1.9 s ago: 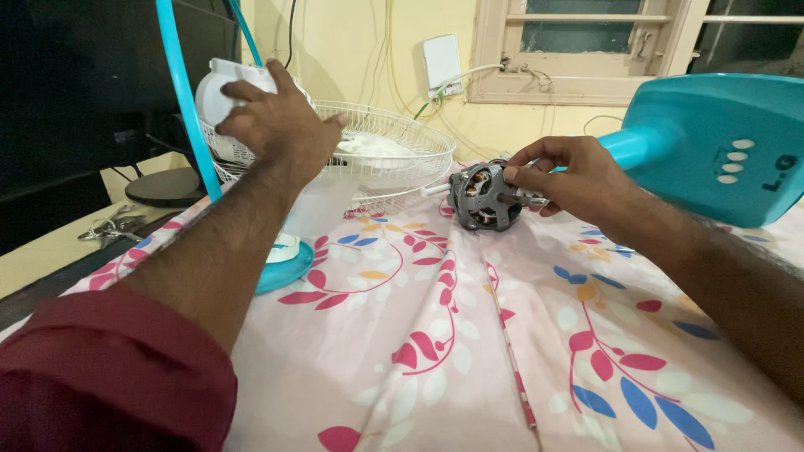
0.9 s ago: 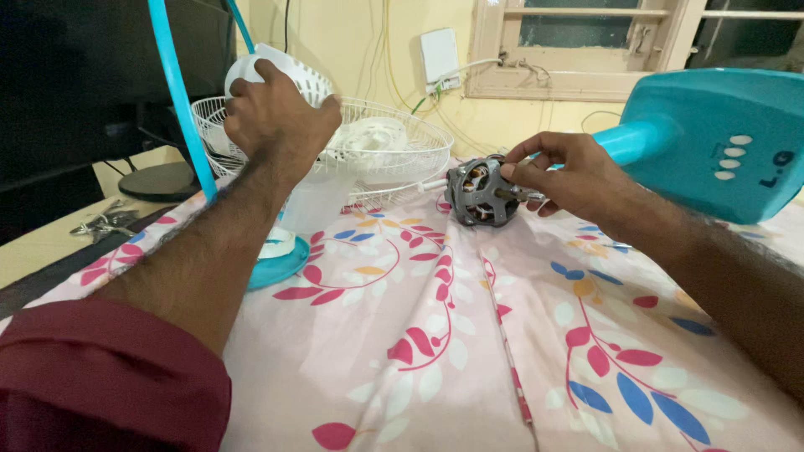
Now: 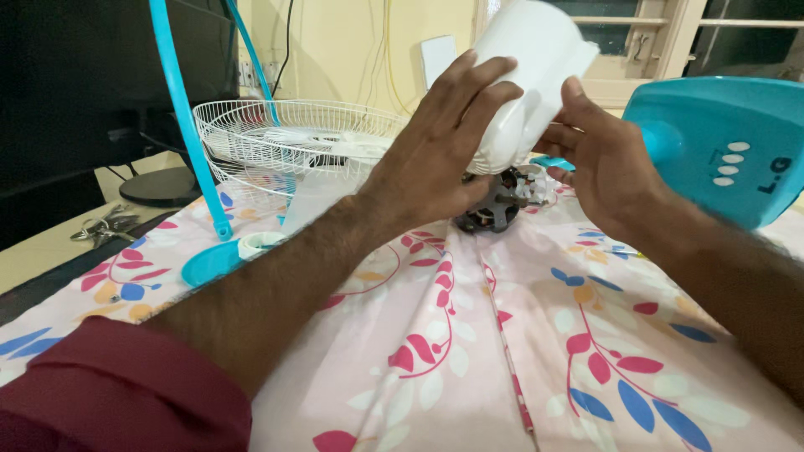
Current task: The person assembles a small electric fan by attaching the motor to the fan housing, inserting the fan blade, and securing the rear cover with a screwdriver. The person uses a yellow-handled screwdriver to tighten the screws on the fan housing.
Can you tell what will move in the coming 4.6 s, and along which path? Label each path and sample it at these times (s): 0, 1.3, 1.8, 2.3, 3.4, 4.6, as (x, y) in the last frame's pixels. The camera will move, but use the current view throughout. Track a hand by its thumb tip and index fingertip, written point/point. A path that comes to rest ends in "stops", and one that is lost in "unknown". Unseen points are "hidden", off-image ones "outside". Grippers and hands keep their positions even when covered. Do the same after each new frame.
white plastic motor housing: (528, 82) (460, 62) (452, 84) (411, 68) (449, 91) (504, 114)
teal fan stand with motor: (656, 142) (627, 143) (648, 137) (687, 129) (667, 128) (695, 115)
left hand: (489, 179)/(519, 87) (446, 133)/(395, 9) (413, 147)/(407, 29) (364, 117)/(378, 13) (397, 134)/(439, 38) (464, 169)/(488, 64)
right hand: (573, 93)/(530, 105) (520, 154)/(513, 175) (585, 133)/(554, 150) (611, 107)/(582, 118) (586, 113)/(555, 122) (618, 83)/(580, 96)

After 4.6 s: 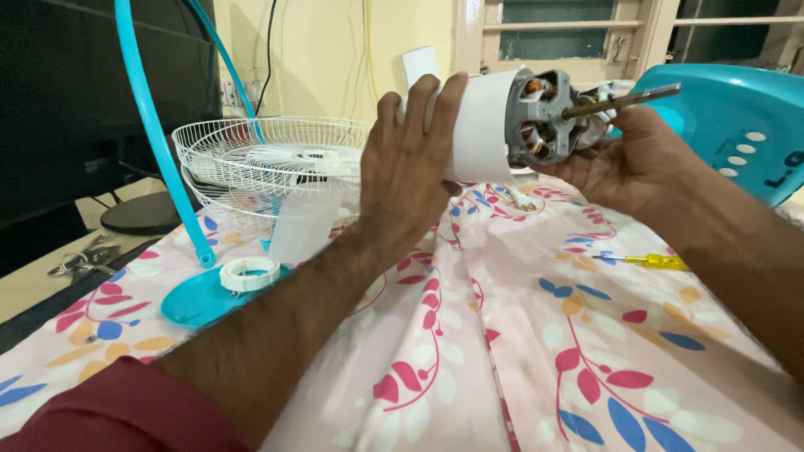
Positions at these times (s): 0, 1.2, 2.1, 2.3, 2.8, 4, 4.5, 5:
white plastic motor housing: (480, 128) (493, 181) (473, 203) (471, 205) (471, 201) (472, 173) (456, 167) (470, 149)
teal fan stand with motor: (668, 121) (641, 59) (655, 88) (663, 100) (683, 69) (690, 139) (687, 147) (722, 143)
left hand: (445, 183)/(460, 80) (441, 218)/(479, 138) (457, 235)/(473, 143) (458, 237)/(478, 150) (465, 239)/(480, 148) (464, 227)/(456, 129) (460, 221)/(446, 122) (496, 213)/(387, 116)
right hand: (592, 91)/(556, 105) (583, 130)/(572, 124) (596, 121)/(564, 140) (590, 108)/(557, 146) (636, 69)/(585, 104) (628, 109)/(594, 119) (609, 106)/(567, 128) (654, 95)/(599, 121)

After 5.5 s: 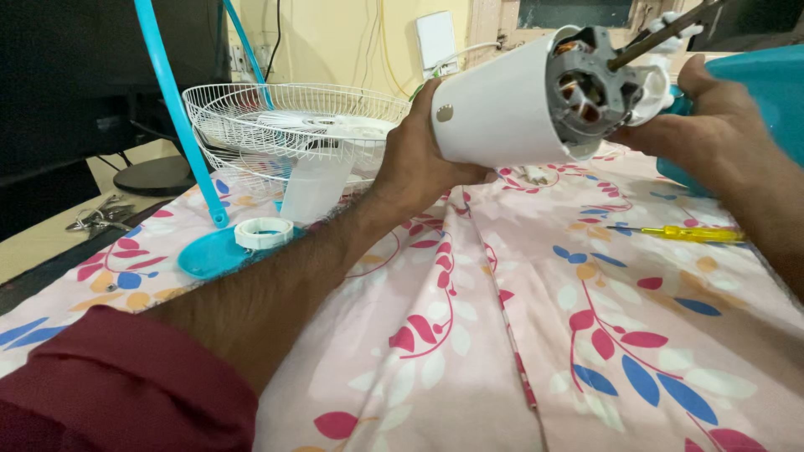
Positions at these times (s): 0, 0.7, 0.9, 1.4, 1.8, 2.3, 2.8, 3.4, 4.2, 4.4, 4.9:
white plastic motor housing: (500, 110) (501, 131) (502, 139) (518, 145) (521, 158) (533, 133) (544, 124) (544, 118) (503, 135) (487, 140) (496, 154)
teal fan stand with motor: (766, 107) (764, 56) (764, 33) (757, 62) (731, 58) (753, 79) (757, 77) (754, 71) (755, 90) (749, 85) (735, 90)
left hand: (496, 177)/(459, 82) (479, 201)/(471, 100) (481, 208)/(468, 103) (483, 211)/(490, 108) (479, 224)/(489, 121) (498, 205)/(485, 94) (499, 206)/(490, 96) (511, 202)/(505, 89) (493, 215)/(478, 104) (496, 214)/(471, 108) (527, 218)/(502, 86)
right hand: (692, 56)/(639, 72) (686, 26)/(663, 27) (687, 25)/(658, 32) (677, 37)/(661, 50) (688, 43)/(667, 56) (678, 71)/(646, 66) (638, 140)/(648, 102) (642, 133)/(660, 87) (666, 47)/(634, 62) (663, 51)/(627, 67) (652, 64)/(618, 80)

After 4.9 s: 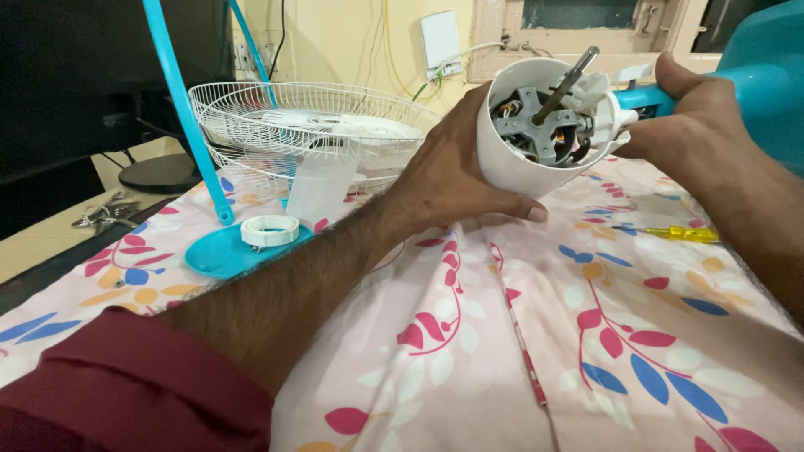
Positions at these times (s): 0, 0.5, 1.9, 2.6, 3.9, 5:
white plastic motor housing: (505, 153) (484, 151) (497, 149) (514, 150) (497, 166) (497, 166)
teal fan stand with motor: (747, 90) (749, 100) (686, 123) (690, 126) (668, 126) (657, 125)
round white vented motor cover: (376, 128) (376, 128) (376, 128) (376, 128) hidden (387, 110)
left hand: (537, 217)/(513, 84) (508, 208)/(486, 87) (512, 225)/(500, 106) (514, 207)/(488, 97) (429, 139)/(401, 140) (370, 101)/(364, 90)
right hand: (663, 63)/(628, 80) (657, 61)/(620, 77) (618, 97)/(593, 120) (614, 102)/(584, 124) (579, 133)/(573, 133) (567, 139)/(571, 142)

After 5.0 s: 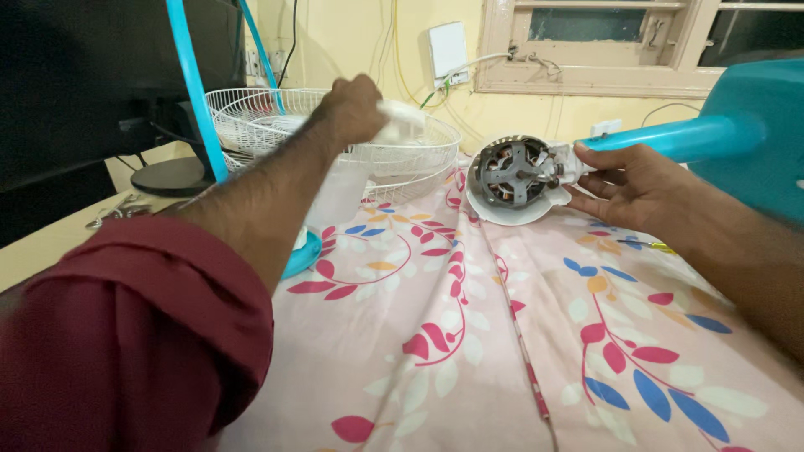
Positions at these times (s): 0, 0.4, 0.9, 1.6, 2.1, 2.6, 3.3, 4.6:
white plastic motor housing: (509, 195) (509, 195) (509, 195) hidden hidden hidden hidden (487, 123)
teal fan stand with motor: (672, 141) (676, 143) (682, 141) (691, 145) (702, 141) (720, 138) (692, 144) (692, 145)
round white vented motor cover: (400, 121) (492, 64) (534, 125) (542, 144) (530, 136) (527, 127) (533, 137) (548, 151)
left hand: (383, 111)/(377, 101) (463, 60)/(442, 56) (498, 131)/(519, 152) (501, 139)/(516, 165) (483, 134)/(480, 137) (486, 130)/(476, 128) (497, 135)/(489, 150) (564, 212)/(507, 119)
right hand: (579, 152)/(583, 155) (582, 148)/(585, 152) (593, 146)/(581, 167) (600, 147)/(574, 169) (591, 138)/(577, 159) (566, 188)/(581, 99) (537, 185)/(555, 108) (549, 177)/(562, 116)

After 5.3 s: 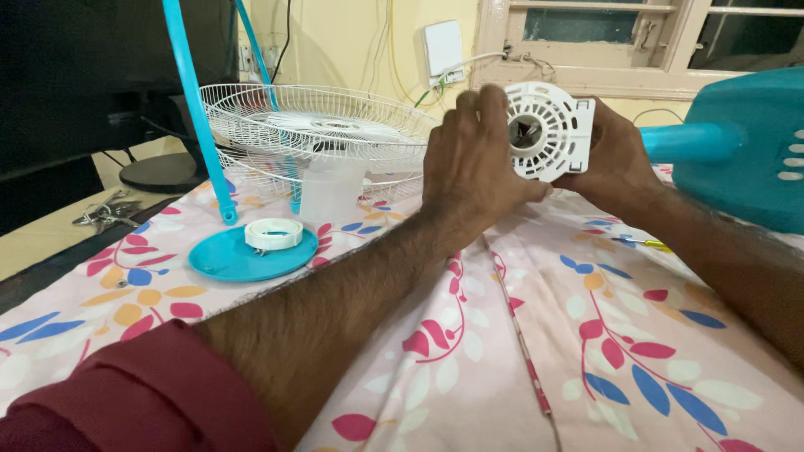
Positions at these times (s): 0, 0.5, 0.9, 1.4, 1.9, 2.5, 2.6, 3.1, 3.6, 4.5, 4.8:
white plastic motor housing: hidden hidden hidden hidden (484, 117) (517, 180) (519, 177) (496, 151) (509, 153) (508, 168) (512, 171)
teal fan stand with motor: (678, 143) (675, 145) (676, 141) (682, 147) (704, 142) (697, 143) (697, 144) (733, 136) (715, 140) (720, 136) (733, 140)
round white vented motor cover: (538, 131) (533, 133) (529, 138) (542, 127) (536, 120) (530, 119) (528, 123) (546, 128) (553, 101) (547, 116) (553, 115)
left hand: (539, 194)/(503, 108) (535, 197)/(495, 89) (529, 205)/(496, 92) (545, 196)/(500, 80) (557, 178)/(489, 73) (533, 185)/(480, 97) (532, 181)/(481, 95) (557, 185)/(498, 113) (546, 185)/(500, 91) (533, 190)/(496, 98) (536, 193)/(491, 93)
right hand: (537, 179)/(551, 119) (541, 191)/(551, 119) (543, 193)/(553, 133) (560, 190)/(557, 136) (569, 173)/(567, 117) (584, 105)/(563, 110) (582, 99)/(560, 98) (580, 108)/(566, 78) (539, 180)/(574, 57) (555, 189)/(570, 69) (561, 190)/(569, 73)

